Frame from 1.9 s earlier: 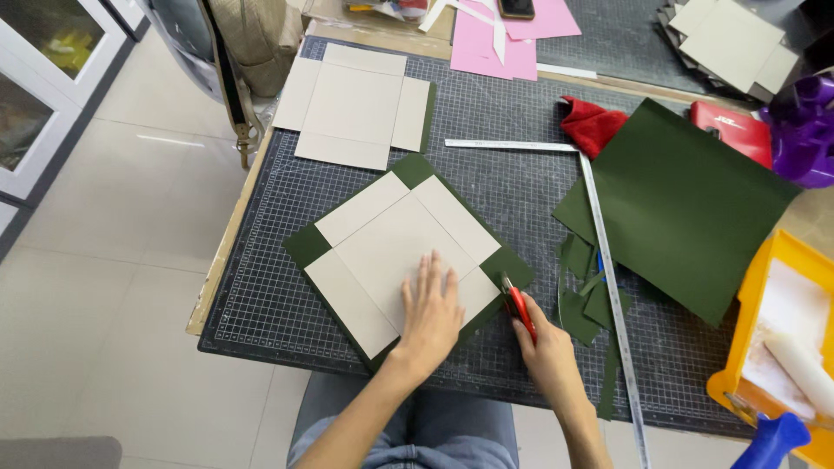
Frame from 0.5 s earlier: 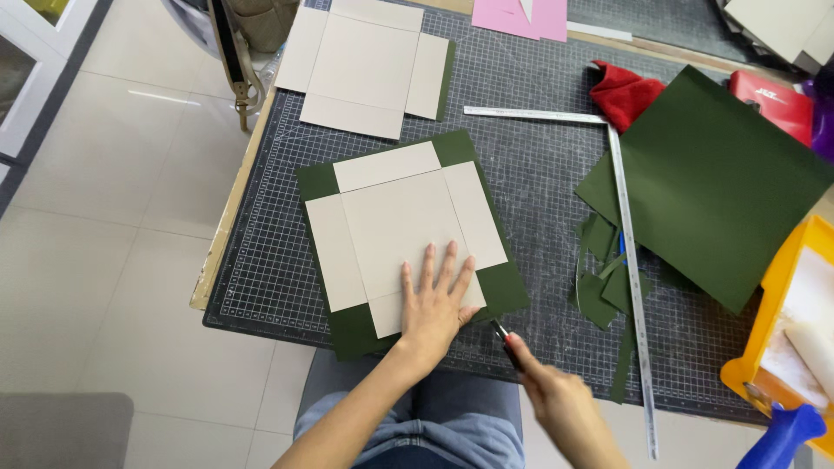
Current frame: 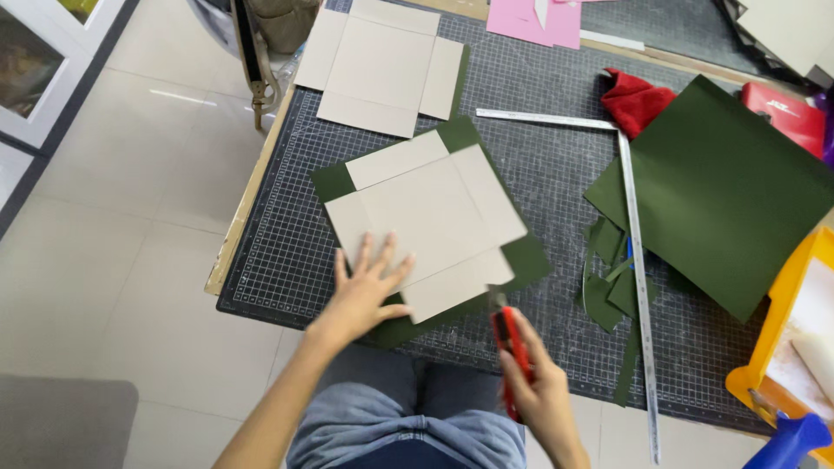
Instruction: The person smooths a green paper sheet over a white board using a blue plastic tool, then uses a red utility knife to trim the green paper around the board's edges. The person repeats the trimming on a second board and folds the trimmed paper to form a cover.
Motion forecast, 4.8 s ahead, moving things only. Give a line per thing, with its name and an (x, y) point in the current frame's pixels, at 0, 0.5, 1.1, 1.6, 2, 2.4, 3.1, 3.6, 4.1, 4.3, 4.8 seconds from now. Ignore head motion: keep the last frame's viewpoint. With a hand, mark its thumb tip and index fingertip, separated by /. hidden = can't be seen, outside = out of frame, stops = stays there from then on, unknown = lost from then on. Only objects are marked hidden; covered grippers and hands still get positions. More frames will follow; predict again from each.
cross-shaped white board backed with green paper: (425, 221) (430, 216) (437, 210) (434, 213) (437, 217) (434, 231) (431, 235) (431, 236) (432, 242) (431, 237) (456, 230)
red utility knife: (509, 349) (452, 325) (459, 326) (529, 351) (526, 304) (545, 238) (501, 321) (503, 367) (599, 381) (594, 360) (548, 313)
left hand: (410, 314)/(412, 259) (434, 330)/(426, 245) (436, 330)/(426, 241) (422, 298)/(410, 233) (365, 184)/(345, 160) (387, 307)/(365, 288) (478, 317)/(491, 274) (478, 319)/(490, 275) (479, 321)/(492, 278) (459, 319)/(457, 268) (408, 315)/(399, 287)
right hand: (502, 357)/(515, 309) (456, 350)/(445, 306) (475, 345)/(456, 306) (519, 351)/(517, 327) (529, 298)/(516, 288) (548, 225)/(536, 219) (498, 351)/(504, 309) (506, 393)/(508, 341) (581, 378)/(591, 341) (581, 368)/(607, 337) (535, 322)/(542, 308)

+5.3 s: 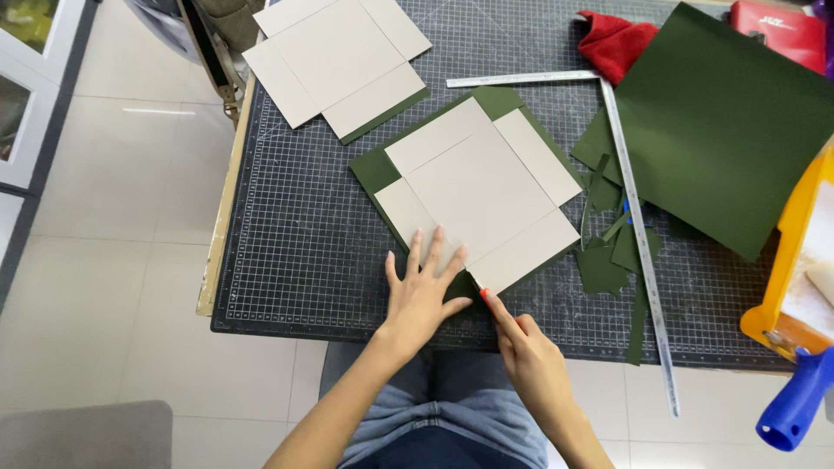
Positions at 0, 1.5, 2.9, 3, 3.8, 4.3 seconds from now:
cross-shaped white board backed with green paper: (478, 193) (484, 200) (414, 234) (414, 237) (410, 234) (403, 252)
red utility knife: (493, 307) (552, 333) (518, 324) (511, 322) (510, 354) (555, 254)
left hand: (466, 303)/(462, 248) (430, 255)/(435, 235) (480, 319)/(480, 263) (478, 322)/(480, 262) (479, 318)/(478, 259) (482, 279)/(468, 208)
right hand: (499, 333)/(489, 294) (551, 331)/(558, 292) (515, 345)/(522, 304) (507, 344)/(510, 303) (516, 377)/(507, 329) (547, 266)/(556, 225)

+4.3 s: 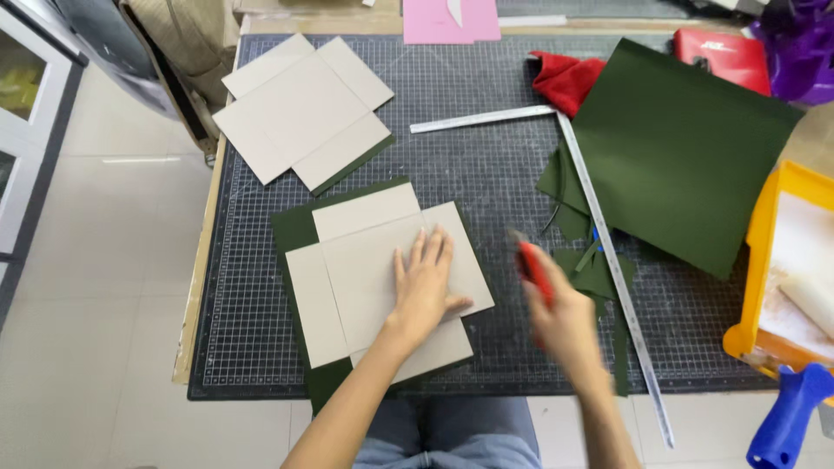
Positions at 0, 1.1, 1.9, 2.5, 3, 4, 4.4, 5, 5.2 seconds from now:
cross-shaped white board backed with green paper: (387, 284) (389, 269) (370, 299) (393, 302) (396, 293) (394, 295) (397, 303) stops
red utility knife: (534, 274) (495, 268) (576, 296) (454, 243) (440, 215) (442, 241) (482, 232) (488, 231) (508, 226)
left hand: (468, 303)/(447, 234) (472, 286)/(444, 199) (409, 286)/(395, 208) (427, 245)/(407, 203) (430, 232)/(412, 193) (417, 239)/(413, 194) (412, 241)/(414, 199) (421, 233)/(414, 200) (420, 235)/(414, 201)
right hand: (528, 286)/(532, 245) (502, 286)/(495, 253) (563, 298)/(566, 257) (453, 259)/(457, 220) (440, 233)/(435, 194) (454, 267)/(443, 229) (471, 241)/(462, 206) (484, 241)/(472, 207) (508, 235)/(500, 199)

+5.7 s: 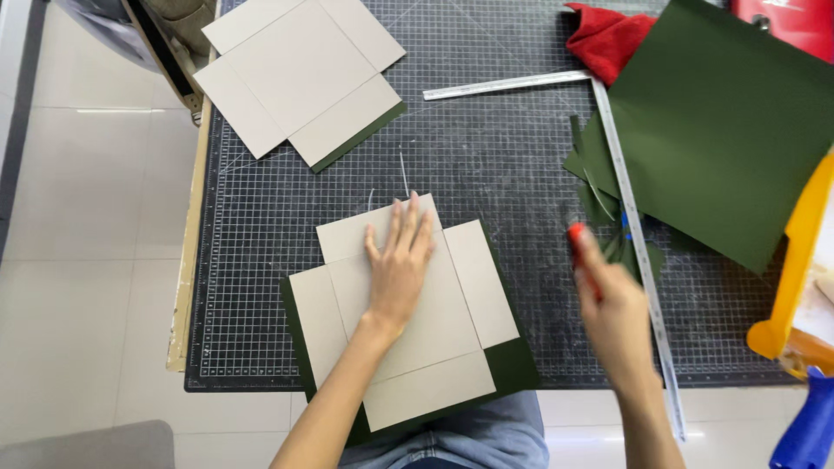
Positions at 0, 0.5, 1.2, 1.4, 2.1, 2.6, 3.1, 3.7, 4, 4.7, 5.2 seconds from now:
cross-shaped white board backed with green paper: (403, 306) (379, 291) (357, 238) (354, 234) (358, 237) (372, 234) (376, 244) (382, 250) (378, 249) stops
red utility knife: (584, 257) (574, 309) (414, 349) (411, 345) (451, 366) (468, 336) (491, 268) (483, 328) (480, 332) (589, 302) (466, 196)
left hand: (435, 245)/(431, 211) (405, 408)/(430, 388) (391, 347)/(367, 279) (391, 349)/(366, 279) (397, 347)/(368, 277) (306, 237)/(288, 205) (361, 348)/(325, 304) (458, 321)/(457, 264) (457, 318)/(455, 261) (452, 303)/(445, 252) (463, 278)/(429, 177)
right hand: (577, 271)/(579, 231) (565, 317)/(584, 273) (437, 372)/(404, 337) (435, 373)/(403, 337) (477, 390)/(432, 349) (472, 348)/(457, 304) (492, 288)/(490, 245) (488, 354)/(480, 310) (492, 365)/(483, 317) (570, 311)/(573, 269) (477, 217)/(469, 177)

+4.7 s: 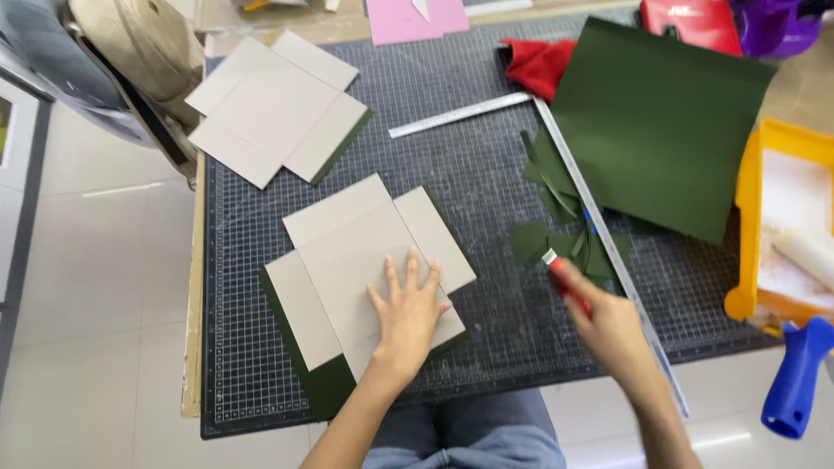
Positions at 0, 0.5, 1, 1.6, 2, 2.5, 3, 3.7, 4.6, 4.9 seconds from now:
cross-shaped white board backed with green paper: (370, 271) (370, 269) (371, 274) (373, 275) (373, 274) (373, 271) (377, 271) (378, 240) stops
red utility knife: (568, 284) (444, 206) (442, 206) (444, 206) (443, 206) (484, 266) (523, 242) (446, 344) (442, 347) (478, 367)
left hand: (447, 307)/(435, 261) (455, 283)/(411, 197) (456, 283)/(410, 197) (456, 281)/(411, 197) (457, 281)/(412, 197) (461, 280)/(412, 196) (441, 294)/(420, 203) (423, 344)/(388, 262) (411, 366)/(395, 271) (413, 367)/(394, 271)
right hand: (553, 295)/(549, 257) (457, 223)/(444, 189) (450, 220)/(438, 187) (452, 222)/(442, 188) (447, 216)/(433, 186) (493, 283)/(477, 249) (521, 248)/(517, 209) (461, 367)/(440, 334) (468, 366)/(424, 330) (506, 387)/(461, 347)

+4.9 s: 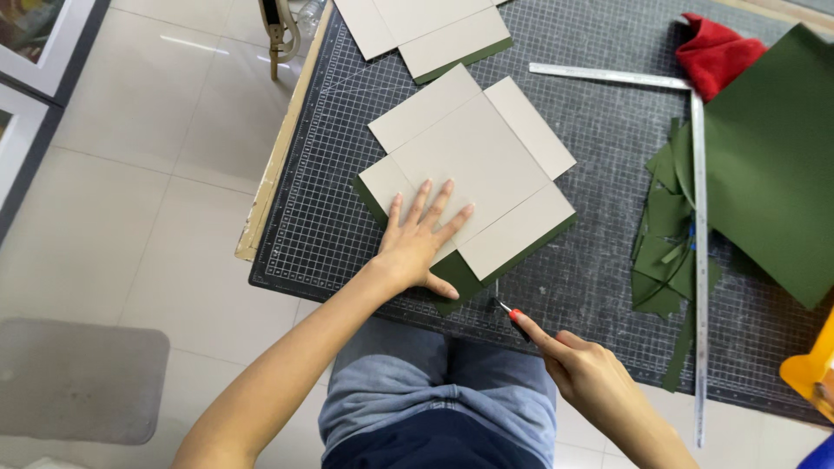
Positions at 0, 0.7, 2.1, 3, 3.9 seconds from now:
cross-shaped white board backed with green paper: (467, 168) (457, 174) (448, 230) (454, 237) (432, 250)
red utility knife: (524, 327) (655, 321) (557, 200) (612, 278) (748, 330)
left hand: (449, 303)/(468, 206) (438, 210)/(432, 158) (516, 292)/(531, 185) (530, 294)/(530, 195) (471, 350)/(491, 314)
right hand: (544, 355)/(514, 303) (645, 342)/(648, 306) (556, 218)/(558, 185) (602, 297)/(611, 248) (704, 342)/(731, 341)

